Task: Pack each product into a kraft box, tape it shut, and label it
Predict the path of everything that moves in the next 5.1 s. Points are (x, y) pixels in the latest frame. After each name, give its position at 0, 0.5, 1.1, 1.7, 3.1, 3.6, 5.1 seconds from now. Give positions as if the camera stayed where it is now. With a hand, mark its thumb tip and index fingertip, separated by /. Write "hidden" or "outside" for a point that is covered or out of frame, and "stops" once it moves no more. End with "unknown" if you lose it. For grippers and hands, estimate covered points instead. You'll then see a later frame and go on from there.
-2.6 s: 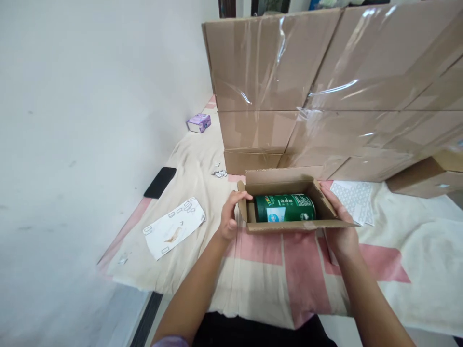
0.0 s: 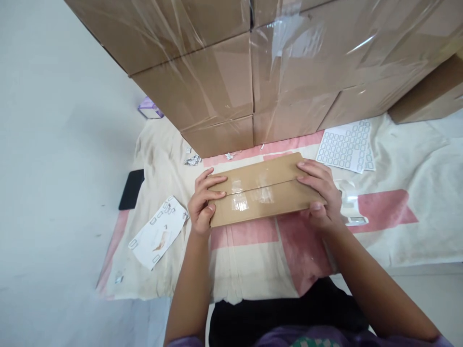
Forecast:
small kraft box: (260, 189) (260, 188) (263, 190) (264, 185) (253, 196) stops
left hand: (214, 204)/(224, 198) (219, 204)/(225, 198) (265, 219)/(257, 187) (258, 213)/(254, 186) (389, 249)/(425, 231) (371, 228)/(364, 182) (358, 225)/(361, 181)
right hand: (312, 204)/(297, 180) (306, 198)/(294, 179) (306, 197)/(296, 181) (313, 202)/(300, 182) (386, 199)/(359, 212) (363, 214)/(355, 215) (352, 224)/(358, 232)

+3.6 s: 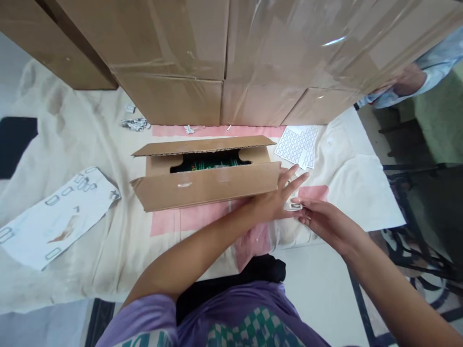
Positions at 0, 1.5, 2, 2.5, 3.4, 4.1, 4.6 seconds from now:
right hand: (301, 202)/(295, 202) (291, 209)/(294, 216) (288, 211)/(292, 219) (286, 211)/(292, 217) (295, 220)/(293, 218) (303, 230)/(306, 224) (300, 230)/(311, 207)

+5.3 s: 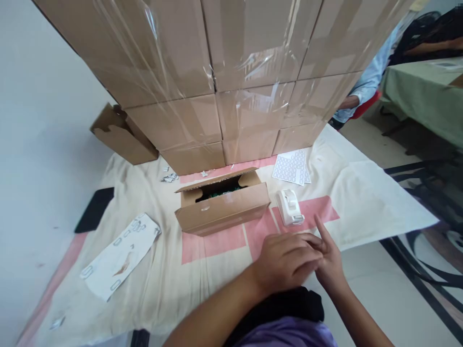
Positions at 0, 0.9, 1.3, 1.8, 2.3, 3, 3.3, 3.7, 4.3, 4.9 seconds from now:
strip of clear tape: hidden (229, 190) (220, 185) (210, 171) (204, 175) (207, 198) (209, 197) (226, 190) stops
left hand: (318, 258)/(320, 257) (227, 189)/(227, 191) (221, 184)/(221, 183) (226, 190)/(213, 154) (206, 179)/(201, 164) (205, 196)/(192, 179) (209, 195)/(196, 182) (228, 192)/(223, 183) (229, 196)/(225, 183) (229, 197)/(226, 182)
right hand: (299, 245)/(310, 219) (252, 194)/(241, 191) (251, 198)/(245, 195) stops

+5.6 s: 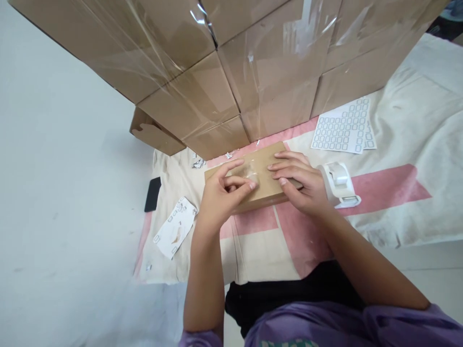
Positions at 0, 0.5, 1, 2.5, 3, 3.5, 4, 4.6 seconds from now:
left hand: (256, 183)/(245, 163) (253, 183)/(245, 160) (254, 182)/(250, 170) (252, 178)/(243, 159) (252, 179)/(242, 160) (251, 182)/(249, 166) (252, 183)/(247, 163) (238, 181)/(231, 167)
right hand: (279, 180)/(272, 182) (278, 180)/(273, 182) (279, 180)/(273, 183) (279, 180)/(273, 182) (279, 180)/(273, 181) (279, 180)/(273, 181) (279, 180)/(273, 182) (262, 192)/(255, 184)

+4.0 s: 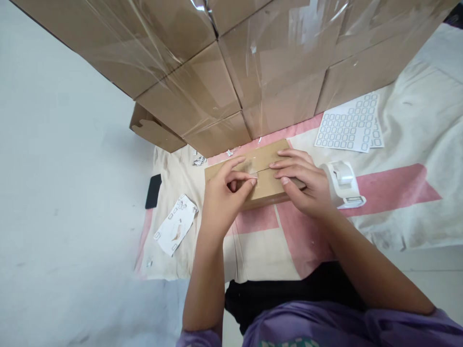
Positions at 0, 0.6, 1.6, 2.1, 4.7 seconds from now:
strip of clear tape: (252, 173) (250, 178) (282, 167) (246, 168) (252, 170)
left hand: (253, 181)/(248, 160) (238, 180)/(231, 165) (247, 191)/(243, 172) (246, 188)/(245, 178) (224, 189)/(228, 180)
right hand: (281, 179)/(275, 181) (263, 192)/(256, 183) (280, 171)/(289, 179) (249, 167)/(259, 165) (381, 101)/(378, 103)

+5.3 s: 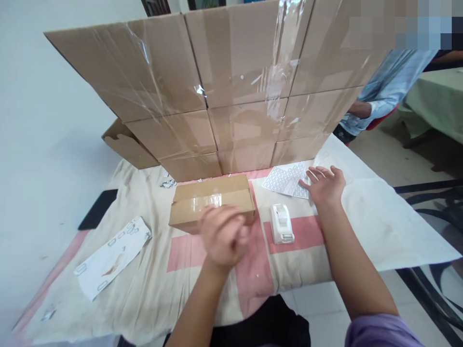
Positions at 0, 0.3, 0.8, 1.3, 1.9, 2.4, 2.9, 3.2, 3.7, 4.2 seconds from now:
sheet of blue-bordered labels: (288, 181) (286, 171) (284, 176) (286, 172) (293, 167) (295, 167) (287, 172) (285, 180) (286, 181) (279, 181)
left hand: (237, 226)/(242, 221) (305, 186)/(310, 185) (280, 186)/(271, 173) (282, 187)/(275, 173) (277, 184)/(276, 170) (275, 181)/(277, 170) (270, 177)/(272, 173) (268, 177)/(272, 178) (270, 180)/(270, 176) (273, 177)/(273, 182)
right hand: (328, 168)/(321, 172) (306, 169)/(304, 180) (287, 178)/(287, 177) (280, 184)/(280, 181) (279, 179)/(282, 185) (280, 180)/(281, 183) (286, 184)/(289, 187) (295, 178)/(298, 178) (296, 177)/(298, 179) (290, 177)/(290, 176)

